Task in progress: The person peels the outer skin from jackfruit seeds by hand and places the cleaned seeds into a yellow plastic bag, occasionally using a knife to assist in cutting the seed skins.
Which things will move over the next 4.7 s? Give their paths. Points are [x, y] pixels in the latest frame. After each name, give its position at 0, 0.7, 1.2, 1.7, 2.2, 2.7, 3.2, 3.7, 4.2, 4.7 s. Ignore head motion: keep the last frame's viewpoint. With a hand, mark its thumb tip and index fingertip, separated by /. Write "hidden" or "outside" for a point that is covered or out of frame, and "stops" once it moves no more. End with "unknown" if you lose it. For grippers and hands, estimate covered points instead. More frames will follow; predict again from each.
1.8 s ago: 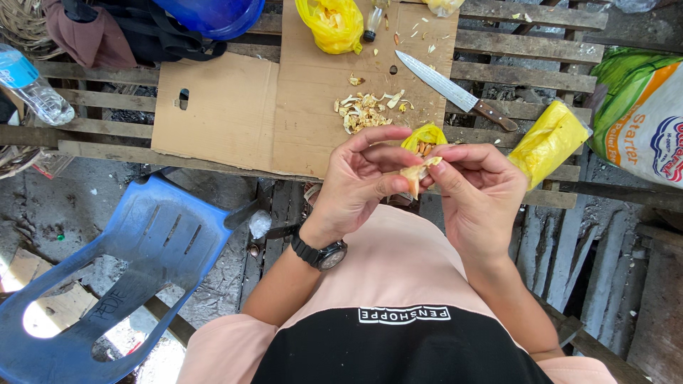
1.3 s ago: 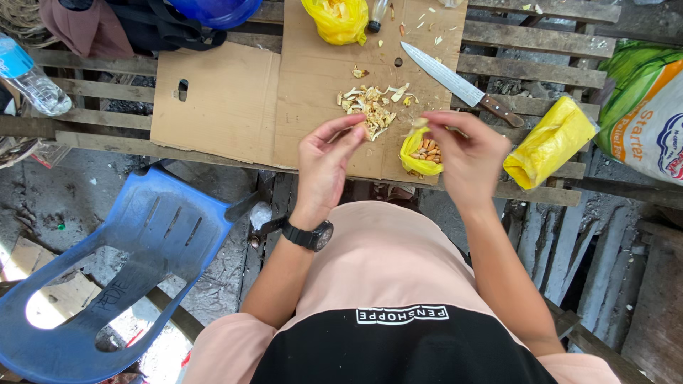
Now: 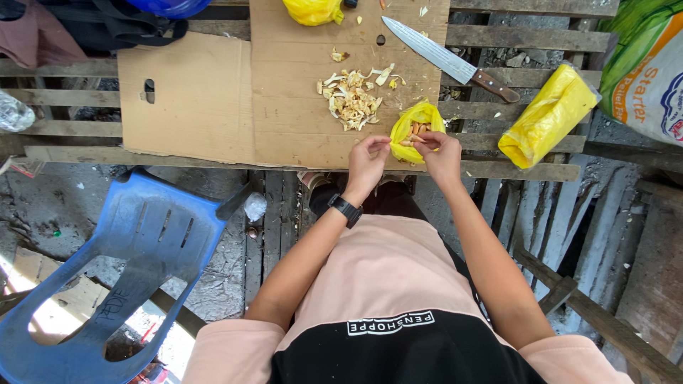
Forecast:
jackfruit seed: hidden hidden hidden hidden [387, 123] [404, 148] [398, 148] [398, 159] [404, 159] [408, 170]
left hand: [388, 146]/[388, 140] [350, 132]/[350, 127] [349, 121]/[349, 116] [350, 111]/[339, 98] [367, 127]/[370, 110] [386, 158]/[388, 144] [391, 159]/[385, 137] [379, 154]/[379, 140] [377, 162]/[380, 148] [391, 180]/[386, 166]
right hand: [412, 143]/[416, 136] [361, 103]/[354, 95] [355, 102]/[360, 95] [360, 104]/[367, 97] [405, 130]/[400, 107] [417, 152]/[418, 138] [398, 159]/[413, 140] [412, 177]/[414, 152] [417, 173]/[434, 142] [405, 184]/[418, 159]

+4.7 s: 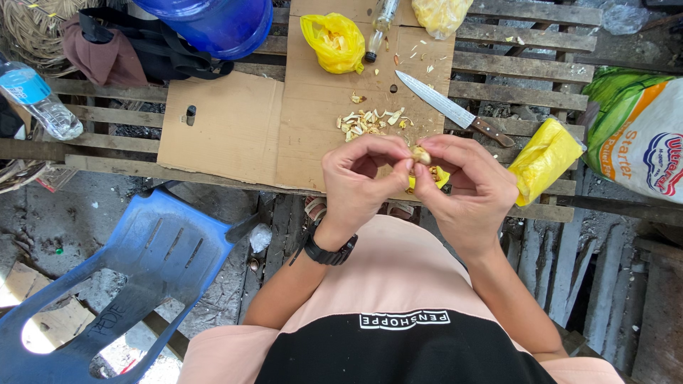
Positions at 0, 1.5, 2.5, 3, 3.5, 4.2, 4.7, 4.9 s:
jackfruit seed: [420, 156] [417, 164] [412, 174] [422, 176] [440, 167] hidden hidden hidden
left hand: [407, 165]/[404, 154] [401, 166]/[407, 148] [404, 170]/[405, 164] [410, 176]/[413, 167] [400, 160]/[397, 150] [383, 139]/[386, 133] [371, 153]/[370, 150] [373, 157]/[366, 152]
right hand: [418, 166]/[428, 144] [431, 175]/[434, 162] [416, 184]/[422, 164] [419, 181]/[429, 162] [450, 173]/[432, 166] [438, 151]/[439, 145] [414, 167]/[410, 163] [389, 145]/[386, 142]

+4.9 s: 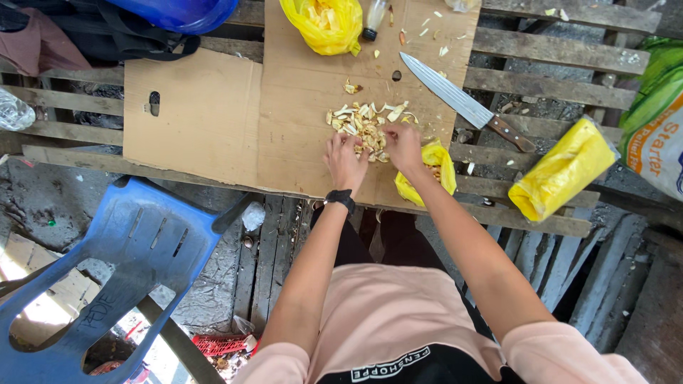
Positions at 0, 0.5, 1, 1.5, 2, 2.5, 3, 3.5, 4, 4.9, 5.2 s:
jackfruit seed: hidden hidden [381, 148] [434, 251] [431, 248] [421, 260] [424, 267] [427, 264] [462, 264] hidden hidden
left hand: [368, 151]/[360, 146] [350, 160]/[348, 152] [371, 152]/[372, 125] [412, 245]/[422, 229] [412, 249]/[427, 233] [402, 241]/[409, 224] [397, 247]/[408, 232] [406, 252]/[409, 240] [375, 257]/[374, 244] [356, 129]/[349, 127] [353, 164]/[350, 162]
right hand: [388, 133]/[385, 130] [373, 110]/[374, 100] [391, 160]/[390, 140] [452, 257]/[452, 249] [432, 256]/[447, 250] [432, 287]/[437, 277] [441, 291]/[445, 278] [434, 288]/[442, 256] [474, 273]/[477, 246] [432, 162]/[427, 154] [388, 149]/[379, 135]

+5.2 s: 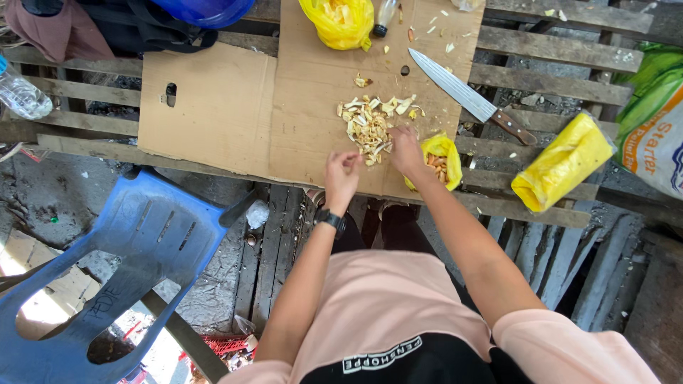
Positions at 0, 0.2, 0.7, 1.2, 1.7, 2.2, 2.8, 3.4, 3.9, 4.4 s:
jackfruit seed: hidden hidden hidden [384, 139] [433, 205] [458, 235] [458, 253] [456, 263] [457, 254] [488, 261]
left hand: [362, 155]/[360, 154] [357, 167]/[354, 164] [351, 165]/[350, 163] [376, 142]/[376, 128] [412, 210]/[417, 196] [434, 238]/[438, 222] [432, 250]/[439, 234] [441, 251]/[450, 238] [440, 254]/[443, 239] [436, 255]/[438, 235]
right hand: [396, 142]/[387, 129] [389, 120]/[385, 111] [379, 135]/[386, 128] [381, 148]/[392, 139] [441, 213]/[443, 203] [467, 247]/[470, 233] [467, 267]/[472, 251] [475, 274]/[470, 256] [475, 264]/[469, 250] [509, 277]/[487, 257]

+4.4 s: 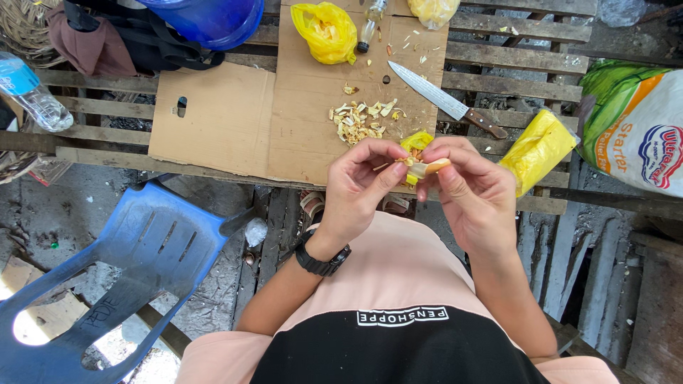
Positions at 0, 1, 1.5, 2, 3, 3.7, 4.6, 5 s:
jackfruit seed: hidden hidden hidden hidden hidden [371, 132] [384, 120] [406, 115]
left hand: [400, 168]/[400, 155] [416, 178]/[415, 141] [410, 175]/[410, 161] [363, 127]/[370, 117] [351, 159]/[350, 153] [365, 134]/[361, 123] [370, 125]/[372, 109] [393, 118]/[401, 103]
right hand: [449, 172]/[434, 161] [427, 186]/[436, 152] [433, 180]/[438, 146] [431, 151]/[432, 146] [371, 144]/[369, 140] [374, 137]/[379, 132] [400, 122]/[391, 111] [410, 124]/[415, 110]

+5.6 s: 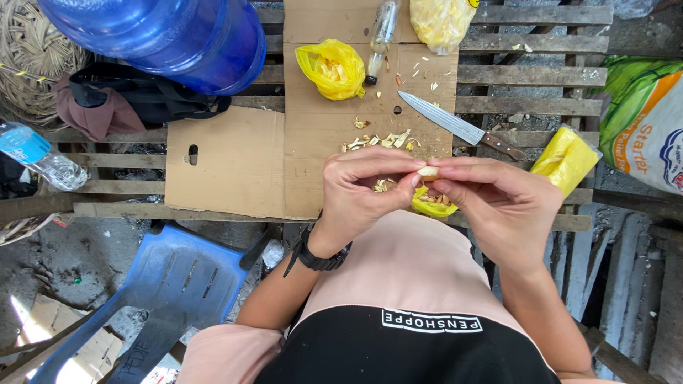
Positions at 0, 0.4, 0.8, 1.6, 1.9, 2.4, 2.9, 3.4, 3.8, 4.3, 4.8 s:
small yellow plastic bag of peeled seeds: [434, 202] [434, 202] [434, 202] [434, 202] [434, 202] [419, 187] [420, 190] [419, 163] [419, 158] [433, 166] [433, 166]
jackfruit seed: [428, 172] [436, 174] [449, 174] [467, 154] [447, 166] hidden hidden hidden hidden hidden hidden
left hand: [414, 178]/[419, 164] [418, 176]/[423, 163] [417, 180]/[422, 171] [410, 151]/[411, 142] [383, 166]/[377, 162] [399, 183]/[398, 181] [404, 186]/[405, 169] [401, 171]/[405, 149] [406, 168]/[411, 161] [360, 171]/[358, 163] [359, 179]/[355, 171]
right hand: [442, 183]/[446, 164] [449, 179]/[456, 168] [446, 184]/[449, 161] [473, 163]/[471, 143] [451, 166]/[453, 162] [430, 194]/[429, 187] [441, 185]/[445, 176] [444, 155]/[438, 150] [434, 166]/[427, 160] [399, 156]/[390, 152] [364, 167]/[368, 161]

